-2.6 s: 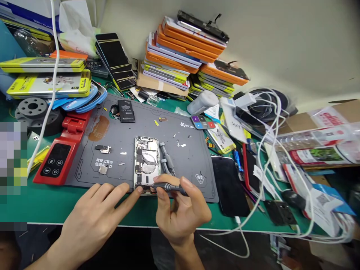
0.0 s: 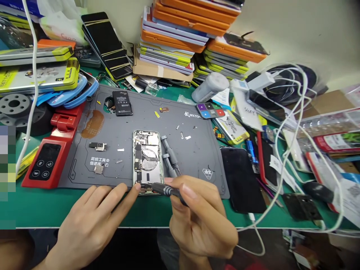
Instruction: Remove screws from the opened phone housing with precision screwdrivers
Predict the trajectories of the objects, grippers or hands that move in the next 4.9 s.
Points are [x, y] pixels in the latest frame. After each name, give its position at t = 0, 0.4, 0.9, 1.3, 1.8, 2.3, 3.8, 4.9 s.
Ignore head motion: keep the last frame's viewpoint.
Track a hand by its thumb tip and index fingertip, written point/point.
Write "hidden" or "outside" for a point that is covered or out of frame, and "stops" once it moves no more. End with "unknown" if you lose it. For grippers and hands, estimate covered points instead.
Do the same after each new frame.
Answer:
grey precision screwdriver with dark cap: [167, 191] [164, 194] [160, 190] [141, 183] [133, 183] [149, 191] [151, 195] [172, 193]
left hand: [119, 203]/[136, 187] [120, 202]/[137, 187] [120, 202]/[136, 189] [84, 206]/[91, 222] [82, 203]/[89, 219] [115, 215]/[125, 204] [115, 223]/[121, 212] [117, 213]/[121, 207]
right hand: [179, 194]/[193, 186] [175, 195]/[187, 192] [158, 189]/[178, 187] [137, 188]/[156, 174] [133, 187]/[147, 176] [149, 192]/[172, 163] [158, 195]/[174, 161] [176, 193]/[209, 163]

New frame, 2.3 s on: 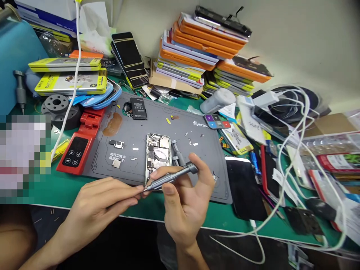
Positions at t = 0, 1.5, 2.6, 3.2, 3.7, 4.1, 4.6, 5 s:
grey precision screwdriver with dark cap: [170, 178] [170, 183] [188, 182] [171, 176] [163, 176] [163, 177] [177, 181] [265, 179]
left hand: [134, 200]/[144, 192] [135, 207]/[140, 198] [135, 199]/[139, 195] [132, 192]/[148, 181] [133, 194]/[149, 181] [133, 192]/[144, 182] [118, 173]/[133, 168] [124, 170]/[122, 169]
right hand: [168, 182]/[192, 156] [175, 184]/[192, 156] [191, 185]/[222, 159] [164, 183]/[187, 172] [161, 187]/[181, 177] [169, 182]/[184, 174] [171, 179]/[178, 170] [259, 177]/[304, 156]

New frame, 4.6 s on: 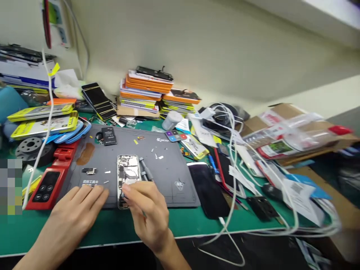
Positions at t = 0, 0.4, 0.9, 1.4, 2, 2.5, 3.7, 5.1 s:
grey precision screwdriver with dark cap: [126, 195] [193, 179] [166, 171] [169, 173] stops
grey precision screwdriver with silver cap: [147, 170] [147, 170] [147, 170] [148, 171] [150, 173] [154, 163] [141, 199] [145, 199]
left hand: [91, 200]/[108, 193] [96, 196]/[96, 196] [93, 204]/[90, 219] [93, 201]/[93, 210] [103, 203]/[100, 204] [95, 203]/[96, 212] [115, 214]/[117, 213] [117, 236]/[120, 206]
right hand: [133, 196]/[124, 186] [191, 181]/[203, 162] [155, 176]/[155, 179] [153, 189]/[151, 185] [150, 176]/[149, 174] [150, 161]/[153, 163] [142, 198]/[154, 180] [152, 192]/[158, 170]

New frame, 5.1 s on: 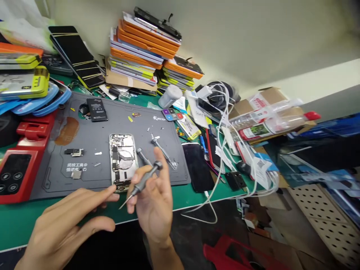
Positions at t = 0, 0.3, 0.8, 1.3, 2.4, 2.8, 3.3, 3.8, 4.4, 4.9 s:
grey precision screwdriver with silver cap: [142, 184] [143, 189] [133, 187] [128, 193] [187, 168] [183, 173] [179, 173] stops
small black and silver phone speaker module: [74, 152] [74, 152] [74, 152] [74, 152] [73, 155] [75, 156] [104, 190] [102, 188] [104, 188] [125, 187]
left hand: [109, 227]/[111, 193] [74, 200]/[80, 219] [88, 204]/[89, 220] [66, 204]/[68, 199] [69, 157]/[71, 147] [79, 156]/[75, 157] [104, 186]/[108, 187] [83, 180]/[104, 174] [94, 191]/[103, 180] [123, 193]/[127, 182]
right hand: [150, 176]/[157, 150] [133, 191]/[158, 185] [128, 191]/[142, 182] [139, 195]/[139, 187] [186, 164]/[205, 152] [181, 172]/[199, 157] [177, 173]/[194, 157] [177, 172]/[193, 156] [179, 171]/[192, 157] [181, 171]/[192, 155]

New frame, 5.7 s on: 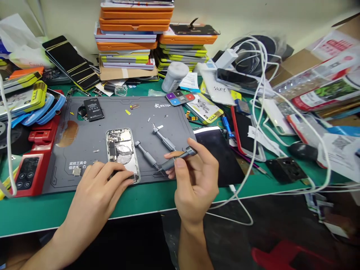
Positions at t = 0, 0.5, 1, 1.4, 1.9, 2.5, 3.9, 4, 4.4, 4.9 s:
grey precision screwdriver with silver cap: [175, 160] [176, 159] [176, 158] [175, 159] [168, 158] [109, 171] [154, 174] stops
small black and silver phone speaker module: [129, 175] [130, 176] [133, 176] [135, 176] [136, 179] hidden [137, 178] stops
left hand: [128, 179]/[132, 174] [129, 181]/[135, 172] [112, 193]/[133, 183] [123, 190]/[134, 183] [138, 202]/[132, 181] [123, 201]/[129, 187] [126, 192]/[133, 181] [127, 191]/[133, 181] [127, 192]/[133, 180] [130, 194]/[132, 181]
right hand: [179, 161]/[189, 141] [177, 161]/[187, 141] [177, 160]/[186, 141] [178, 159]/[189, 140] [171, 163]/[183, 143] [115, 172]/[106, 156] [159, 168]/[162, 153] stops

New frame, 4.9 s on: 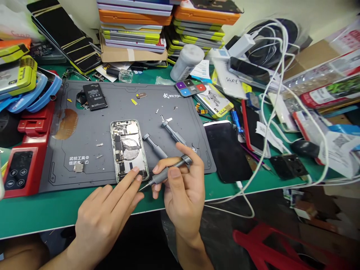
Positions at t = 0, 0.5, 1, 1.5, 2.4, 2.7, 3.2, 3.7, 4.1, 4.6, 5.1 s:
grey precision screwdriver with silver cap: [167, 173] [167, 172] [167, 173] [169, 175] [157, 175] [157, 173] [162, 174] [122, 177] [105, 169] [149, 178] [157, 171]
left hand: [136, 192]/[139, 178] [134, 191]/[140, 178] [135, 190]/[139, 178] [123, 191]/[138, 177] [126, 191]/[137, 178] [130, 195]/[138, 181] [136, 203]/[140, 186] [135, 207]/[134, 196] [130, 206]/[129, 207] [133, 204]/[135, 194] [132, 198]/[139, 188]
right hand: [173, 166]/[175, 148] [173, 165]/[174, 149] [177, 164]/[178, 147] [160, 176]/[189, 163] [166, 172]/[168, 165] [167, 170]/[168, 166] [155, 173]/[170, 167] [126, 180]/[131, 162] [111, 172]/[103, 150] [155, 166]/[160, 140] [159, 172]/[167, 140]

